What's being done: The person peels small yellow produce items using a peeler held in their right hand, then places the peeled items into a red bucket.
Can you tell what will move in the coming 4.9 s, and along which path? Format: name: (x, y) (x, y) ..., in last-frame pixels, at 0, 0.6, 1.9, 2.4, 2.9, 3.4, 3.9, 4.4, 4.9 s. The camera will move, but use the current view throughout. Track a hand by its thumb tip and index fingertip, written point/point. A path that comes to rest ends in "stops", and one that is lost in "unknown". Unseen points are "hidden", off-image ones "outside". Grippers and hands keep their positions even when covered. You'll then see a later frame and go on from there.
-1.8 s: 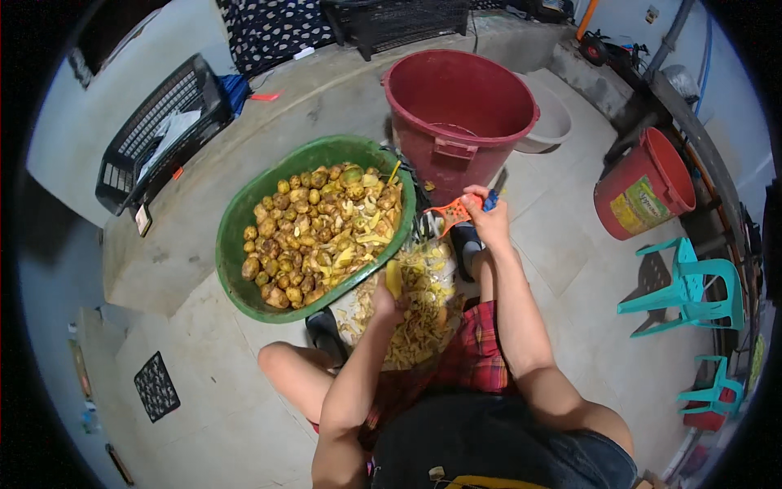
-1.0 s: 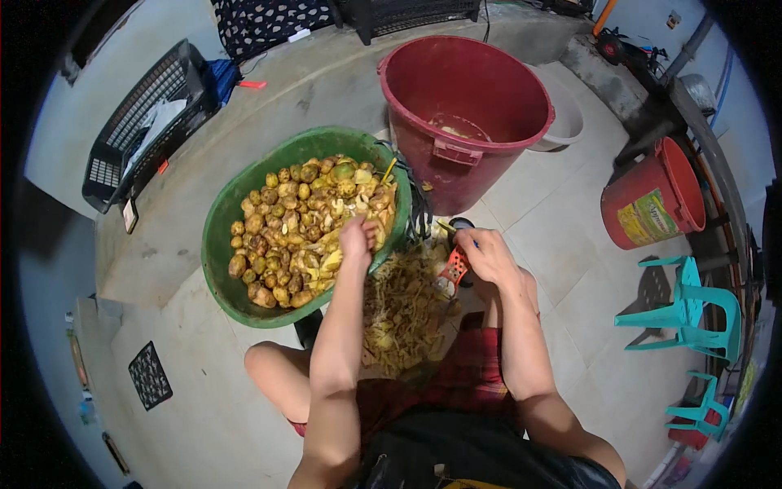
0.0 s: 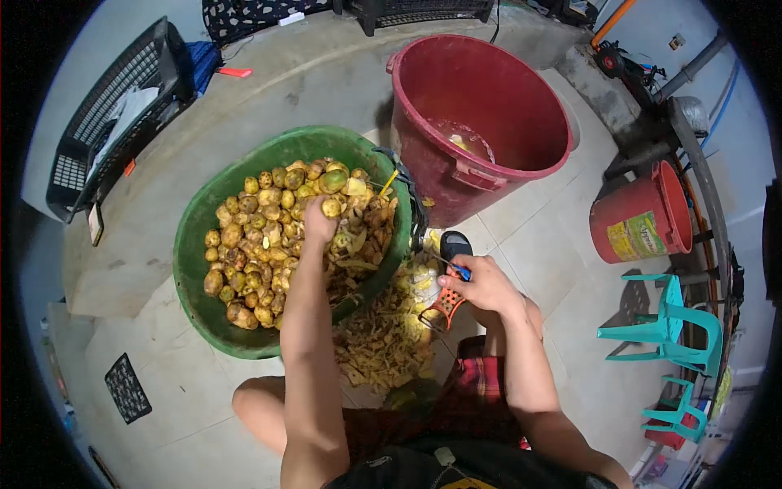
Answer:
orange peeler: (445, 304) (434, 284) (437, 284) (433, 285) (428, 291) (428, 294) (422, 307) (419, 308) (416, 307)
blue-handled knife: (456, 269) (476, 265) (488, 266) (479, 267) (472, 273) (470, 277) (467, 286) stops
small yellow potato: (330, 208) (378, 289) (395, 342) (392, 341) (395, 340) (388, 341) (389, 338) stops
left hand: (337, 217)/(331, 198) (367, 304)/(376, 270) (398, 363)/(393, 322) (396, 361)/(389, 319) (398, 361)/(387, 315) (385, 360)/(380, 316) (392, 354)/(383, 317) (391, 349)/(383, 320) (387, 348)/(389, 317)
right hand: (443, 281)/(457, 274) (436, 272)/(436, 268) (444, 274)/(447, 264) (441, 275)/(442, 269) (433, 281)/(438, 273) (431, 288)/(435, 278) (428, 292)/(433, 283) (431, 290)/(436, 281) (433, 283)/(437, 275)

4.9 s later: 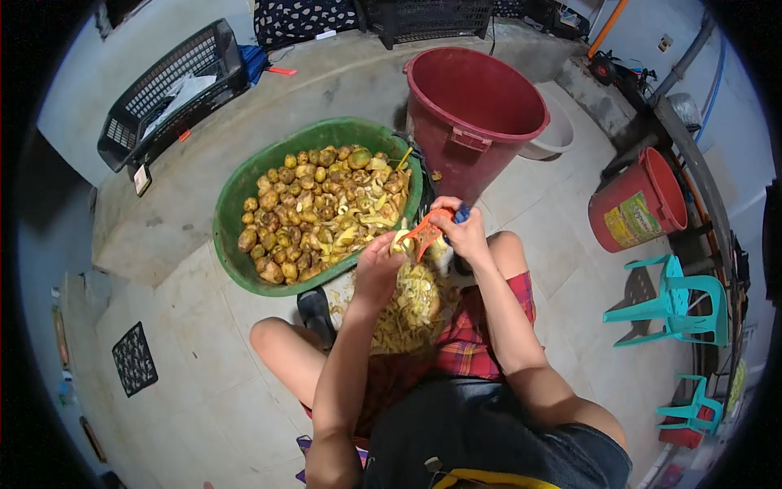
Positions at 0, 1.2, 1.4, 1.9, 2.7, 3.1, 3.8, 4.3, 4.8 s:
orange peeler: (424, 231) (427, 222) (437, 215) (432, 225) (430, 232) (441, 219) (436, 227) (425, 230) (422, 228)
blue-handled knife: (462, 213) (457, 202) (475, 198) (465, 206) (467, 213) (476, 204) (486, 213) (463, 212) (455, 211)
small yellow potato: (401, 243) (405, 246) (401, 247) (407, 245) (402, 244) (407, 244) (400, 240) (377, 251) (397, 252)
left hand: (400, 252)/(402, 232) (408, 263)/(408, 233) (407, 258)/(403, 228) (407, 260)/(402, 230) (404, 257)/(399, 228) (404, 257)/(402, 228) (395, 249)/(404, 225) (367, 240)/(376, 239) (379, 242)/(379, 238)

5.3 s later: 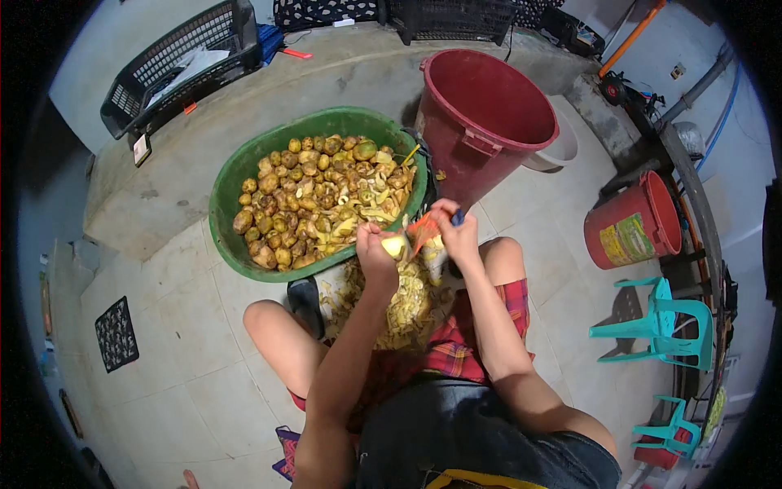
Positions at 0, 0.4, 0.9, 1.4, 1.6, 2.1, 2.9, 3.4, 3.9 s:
blue-handled knife: (458, 215) (470, 215) (473, 212) (464, 209) (472, 208) (445, 209) (457, 227) (474, 216) (473, 208)
small yellow potato: (393, 247) (389, 246) (395, 244) (402, 248) (390, 245) (384, 253) (392, 245) (397, 251) (407, 255)
left hand: (374, 235)/(374, 231) (373, 232)/(374, 230) (374, 230)/(378, 229) (385, 238)/(385, 232) (380, 234)/(378, 228) (377, 233)/(388, 231) (378, 230)/(383, 235) (392, 230)/(393, 238) (402, 234)/(404, 241)
right hand: (432, 216)/(434, 211) (436, 212)/(437, 208) (440, 208)/(442, 204) (437, 211)/(440, 207) (443, 207)/(445, 203) (424, 215)/(427, 210) (428, 220)/(431, 213) (440, 213)/(442, 208) (446, 208)/(449, 205)

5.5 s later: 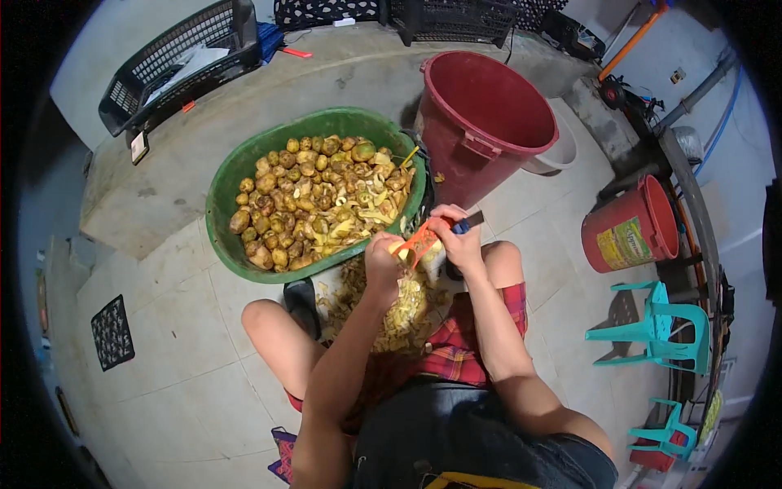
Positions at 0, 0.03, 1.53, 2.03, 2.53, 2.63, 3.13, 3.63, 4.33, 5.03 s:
orange peeler: (419, 241) (420, 237) (448, 223) (447, 223) (435, 230) (427, 231) (412, 247) (407, 258) (408, 254) (405, 260)
blue-handled knife: (464, 225) (464, 222) (477, 198) (473, 198) (457, 207) (444, 208) (428, 229) (423, 239) stops
small yellow potato: (398, 251) (398, 251) hidden hidden (330, 210) (351, 208) (398, 253) (394, 263) (393, 258) (384, 260)
large blemished potato: hidden hidden hidden hidden (333, 189) (357, 184) (407, 219) (401, 230) stops
left hand: (388, 238)/(397, 240) (388, 238)/(397, 239) (325, 225)/(325, 223) (306, 209)/(294, 214) (335, 196)/(327, 188) (351, 194)/(348, 183) (405, 230)/(399, 215) (401, 240)/(390, 224) (397, 236)/(393, 217) (393, 240)/(391, 212)
right hand: (441, 216)/(442, 211) (441, 214)/(443, 208) (458, 203)/(461, 201) (453, 204)/(459, 200) (441, 213)/(447, 208) (430, 216)/(436, 210) (419, 233)/(423, 219) (413, 245)/(416, 234) (413, 242)/(419, 231) (409, 250)/(417, 244)

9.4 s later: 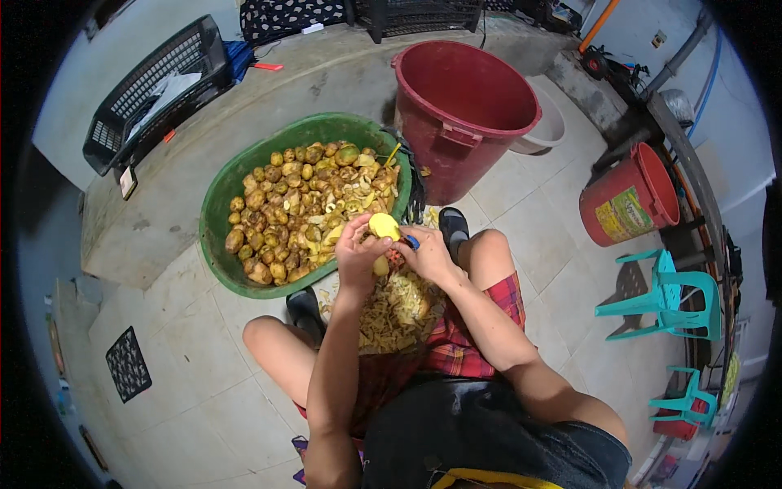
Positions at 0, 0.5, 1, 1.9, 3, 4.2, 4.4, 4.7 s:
orange peeler: (395, 258) (396, 258) (396, 261) (401, 261) (419, 224) (424, 210) (419, 214) (416, 227)
blue-handled knife: (408, 240) (409, 241) (406, 245) (412, 232) (458, 202) (465, 193) (460, 190) (462, 199)
large blemished potato: (384, 226) (391, 231) (388, 229) (388, 234) (379, 232) (390, 236) (394, 243) (392, 236)
left hand: (383, 236)/(370, 215) (390, 241)/(379, 225) (396, 248)/(381, 219) (393, 247)/(380, 220) (385, 252)/(372, 219) (384, 248)/(389, 226) (390, 252)/(392, 231) (392, 251)/(388, 225)
right hand: (395, 245)/(397, 230) (399, 244)/(403, 232) (403, 246)/(400, 230) (397, 248)/(402, 241) (425, 206)/(426, 205) (430, 196)/(433, 192) (429, 197)/(433, 192) (424, 203)/(427, 198)

